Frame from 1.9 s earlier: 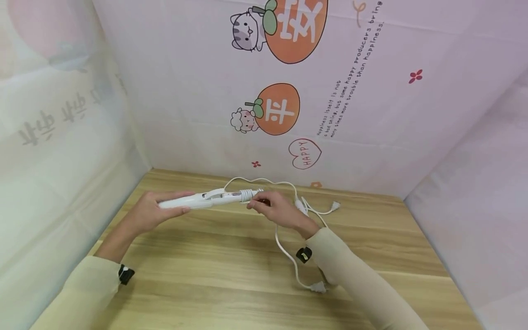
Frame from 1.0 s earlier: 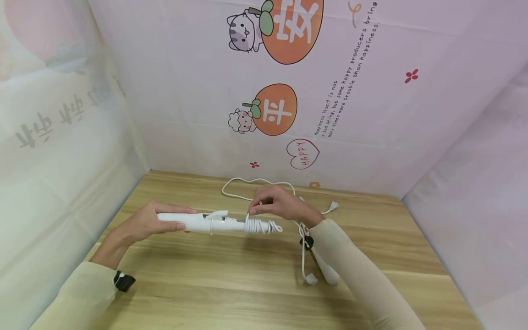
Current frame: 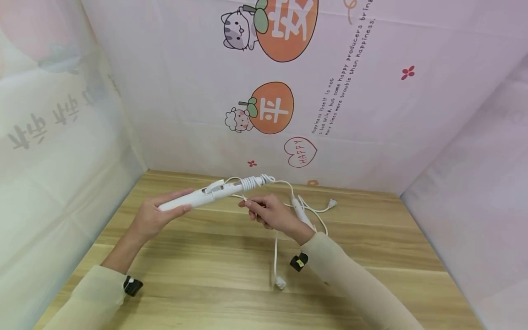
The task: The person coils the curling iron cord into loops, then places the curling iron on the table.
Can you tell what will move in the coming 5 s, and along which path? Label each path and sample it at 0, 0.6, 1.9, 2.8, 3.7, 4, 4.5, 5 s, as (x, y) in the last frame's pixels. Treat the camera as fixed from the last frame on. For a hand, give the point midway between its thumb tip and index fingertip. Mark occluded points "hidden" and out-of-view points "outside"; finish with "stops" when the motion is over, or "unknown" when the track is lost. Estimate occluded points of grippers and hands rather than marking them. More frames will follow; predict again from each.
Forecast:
white corded curling iron: (211, 194) (208, 200) (205, 195) (212, 222) (220, 224) (219, 217) (209, 201) (216, 220)
left hand: (197, 200) (194, 206) (189, 202) (200, 223) (199, 224) (200, 219) (193, 209) (202, 223)
right hand: (248, 207) (256, 206) (245, 210) (255, 214) (253, 219) (251, 219) (246, 226) (256, 222)

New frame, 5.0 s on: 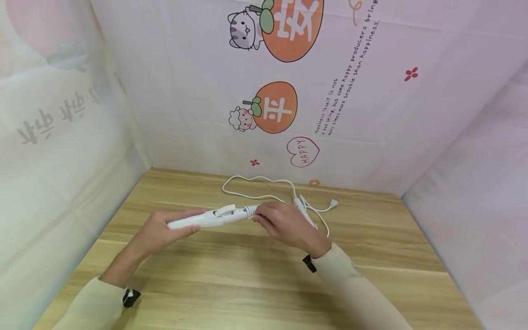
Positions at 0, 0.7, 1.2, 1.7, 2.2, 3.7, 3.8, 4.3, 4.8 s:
white corded curling iron: (219, 217) (220, 239) (222, 228) (222, 215) (226, 222) (238, 242) (239, 242) (254, 240) (254, 240)
left hand: (206, 220) (202, 238) (204, 228) (207, 219) (212, 231) (219, 256) (218, 254) (230, 229) (255, 214)
right hand: (260, 220) (252, 230) (249, 220) (249, 214) (248, 222) (253, 235) (255, 234) (264, 224) (284, 217)

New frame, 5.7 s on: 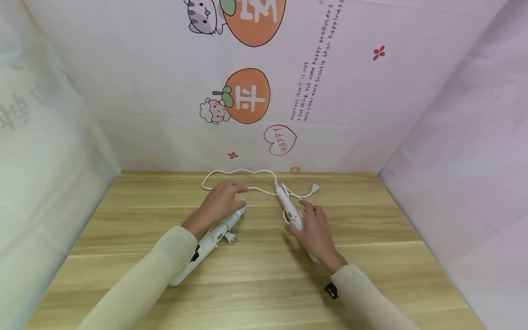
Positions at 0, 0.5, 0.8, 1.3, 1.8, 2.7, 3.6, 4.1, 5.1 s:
white corded curling iron: (296, 220) (299, 224) (298, 221) (303, 217) (304, 222) (306, 227) (288, 215) (280, 211) (305, 192)
left hand: (251, 196) (260, 194) (267, 196) (274, 198) (277, 199) (276, 209) (248, 212) (232, 212) (223, 185)
right hand: (298, 213) (308, 229) (308, 233) (315, 227) (318, 230) (324, 234) (313, 220) (306, 213) (330, 202)

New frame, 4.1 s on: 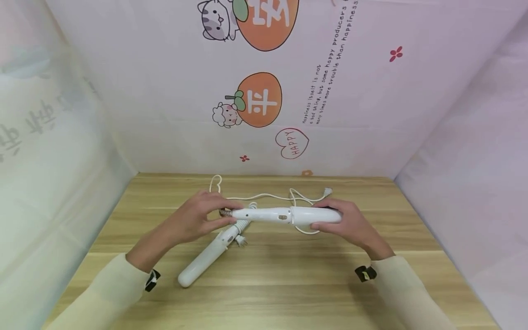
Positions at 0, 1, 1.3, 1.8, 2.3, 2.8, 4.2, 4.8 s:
white corded curling iron: (291, 215) (317, 196) (308, 197) (296, 216) (294, 230) (297, 205) (293, 227) (299, 203)
left hand: (243, 216) (234, 188) (245, 194) (252, 221) (251, 216) (258, 208) (247, 212) (253, 206)
right hand: (317, 218) (343, 207) (335, 206) (325, 222) (324, 232) (324, 214) (319, 229) (325, 212)

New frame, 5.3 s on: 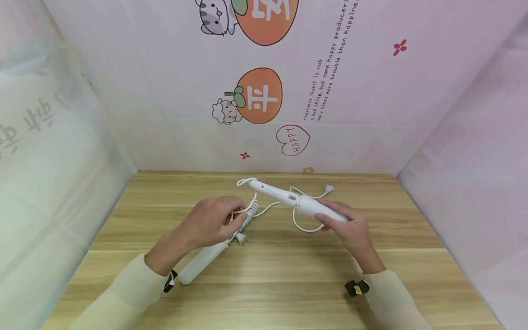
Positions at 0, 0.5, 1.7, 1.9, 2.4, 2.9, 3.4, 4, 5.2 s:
white corded curling iron: (299, 201) (294, 222) (296, 205) (296, 207) (292, 230) (296, 220) (297, 206) (304, 194) (297, 225)
left hand: (250, 216) (242, 199) (248, 218) (247, 215) (243, 209) (249, 208) (254, 208) (251, 210) (252, 206)
right hand: (324, 210) (321, 224) (325, 212) (325, 214) (320, 230) (323, 223) (327, 214) (334, 206) (326, 224)

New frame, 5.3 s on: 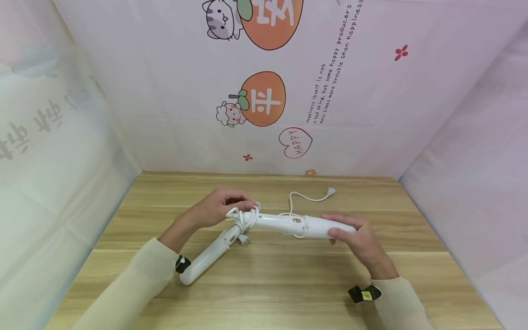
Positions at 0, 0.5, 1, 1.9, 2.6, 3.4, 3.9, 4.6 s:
white corded curling iron: (301, 225) (307, 202) (313, 190) (313, 184) (321, 182) (299, 215) (303, 202) (297, 237)
left hand: (257, 208) (265, 205) (258, 211) (264, 173) (269, 175) (258, 206) (256, 214) (253, 215)
right hand: (329, 225) (337, 209) (340, 200) (341, 196) (350, 195) (329, 217) (333, 211) (329, 234)

